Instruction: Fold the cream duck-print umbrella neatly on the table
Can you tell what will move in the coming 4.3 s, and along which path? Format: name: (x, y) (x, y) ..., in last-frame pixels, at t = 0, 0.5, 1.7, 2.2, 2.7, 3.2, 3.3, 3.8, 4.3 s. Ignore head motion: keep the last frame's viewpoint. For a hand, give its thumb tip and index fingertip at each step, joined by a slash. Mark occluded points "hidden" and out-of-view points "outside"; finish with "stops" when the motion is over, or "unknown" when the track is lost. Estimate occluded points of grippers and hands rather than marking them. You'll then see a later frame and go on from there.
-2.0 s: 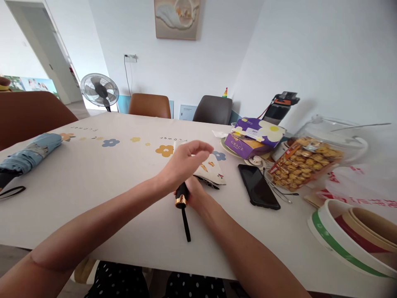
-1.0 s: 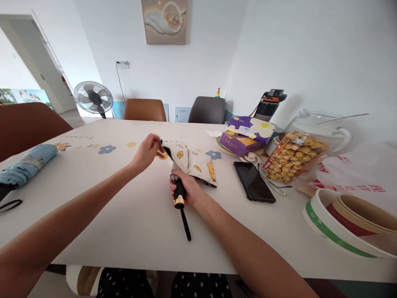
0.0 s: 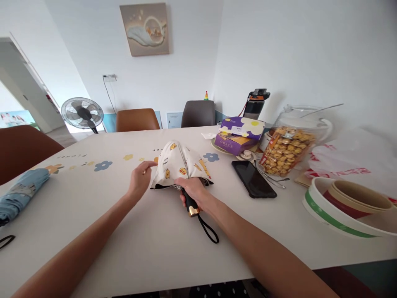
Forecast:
cream duck-print folding umbrella: (177, 169) (181, 169) (179, 163) (182, 160) (183, 164) (180, 166) (180, 163) (180, 165) (190, 171)
left hand: (151, 169)/(158, 166) (174, 152)/(170, 150) (175, 158)/(171, 162) (180, 149)/(188, 152) (181, 153)/(185, 161) (204, 169)/(210, 164) (210, 173)/(218, 173) (217, 163)/(219, 167) (185, 150)/(189, 141)
right hand: (175, 183)/(181, 185) (173, 188)/(178, 186) (173, 180)/(180, 189) (177, 176)/(181, 184) (174, 175)/(175, 182) (178, 177)/(177, 182) (179, 176)/(177, 180) (177, 175)/(177, 180) (173, 181)/(175, 184)

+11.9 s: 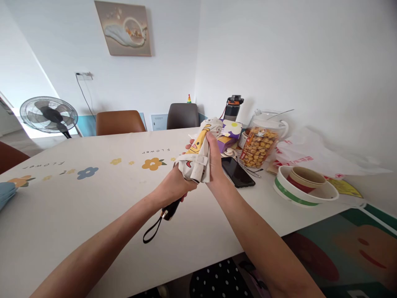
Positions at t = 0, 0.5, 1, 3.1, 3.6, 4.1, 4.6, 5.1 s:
cream duck-print folding umbrella: (196, 161) (190, 158) (192, 161) (198, 163) (198, 164) (198, 167) (196, 168) (193, 169)
left hand: (196, 185)/(194, 178) (177, 175)/(177, 171) (194, 174)/(184, 168) (193, 186)/(190, 185) (178, 184)/(180, 182) (198, 178)/(189, 177) (198, 173)/(198, 179) (198, 180)/(195, 182)

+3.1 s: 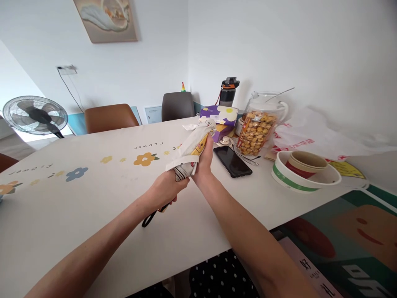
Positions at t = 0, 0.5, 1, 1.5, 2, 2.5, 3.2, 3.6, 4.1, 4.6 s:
cream duck-print folding umbrella: (189, 155) (189, 156) (189, 159) (186, 161) (183, 162) (185, 160) (164, 142) (162, 140) (166, 144) (166, 146)
left hand: (185, 180)/(182, 179) (169, 179)/(173, 176) (188, 171)/(180, 171) (187, 166)/(189, 172) (188, 174)/(186, 176) (189, 176)/(188, 177) (163, 163)/(156, 159) (161, 160)/(154, 155) (158, 165)/(155, 157) (158, 166)/(155, 161)
right hand: (211, 135)/(197, 140) (205, 138)/(191, 145) (200, 135)/(192, 145) (197, 136)/(188, 146) (196, 137)/(182, 148) (199, 135)/(183, 146) (173, 143)/(171, 145) (171, 151)/(176, 151) (173, 152)/(174, 153) (176, 151)/(170, 150)

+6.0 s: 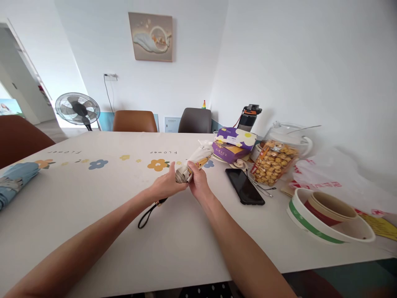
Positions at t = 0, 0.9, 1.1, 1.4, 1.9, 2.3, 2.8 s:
cream duck-print folding umbrella: (188, 168) (172, 176) (164, 173) (165, 176) (169, 178) stops
left hand: (185, 183)/(176, 165) (171, 191)/(163, 198) (166, 186)/(158, 195) (166, 194)/(161, 195) (163, 201)/(162, 194) (156, 190)/(156, 187) (148, 190)/(151, 190)
right hand: (190, 162)/(189, 162) (185, 161)/(175, 166) (179, 165)/(172, 171) (171, 175)/(170, 176) (174, 177)/(174, 175) (176, 178)/(175, 167) (176, 179)/(178, 173)

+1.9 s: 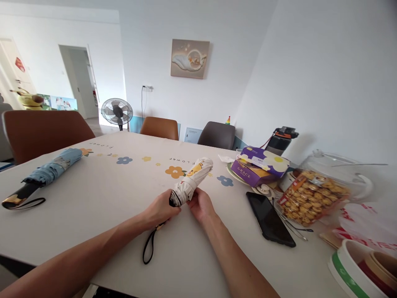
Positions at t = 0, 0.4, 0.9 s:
left hand: (176, 209)/(176, 202) (171, 196)/(171, 193) (163, 195)/(165, 196)
right hand: (190, 188)/(190, 185) (192, 188)/(193, 178) (191, 190)/(194, 184)

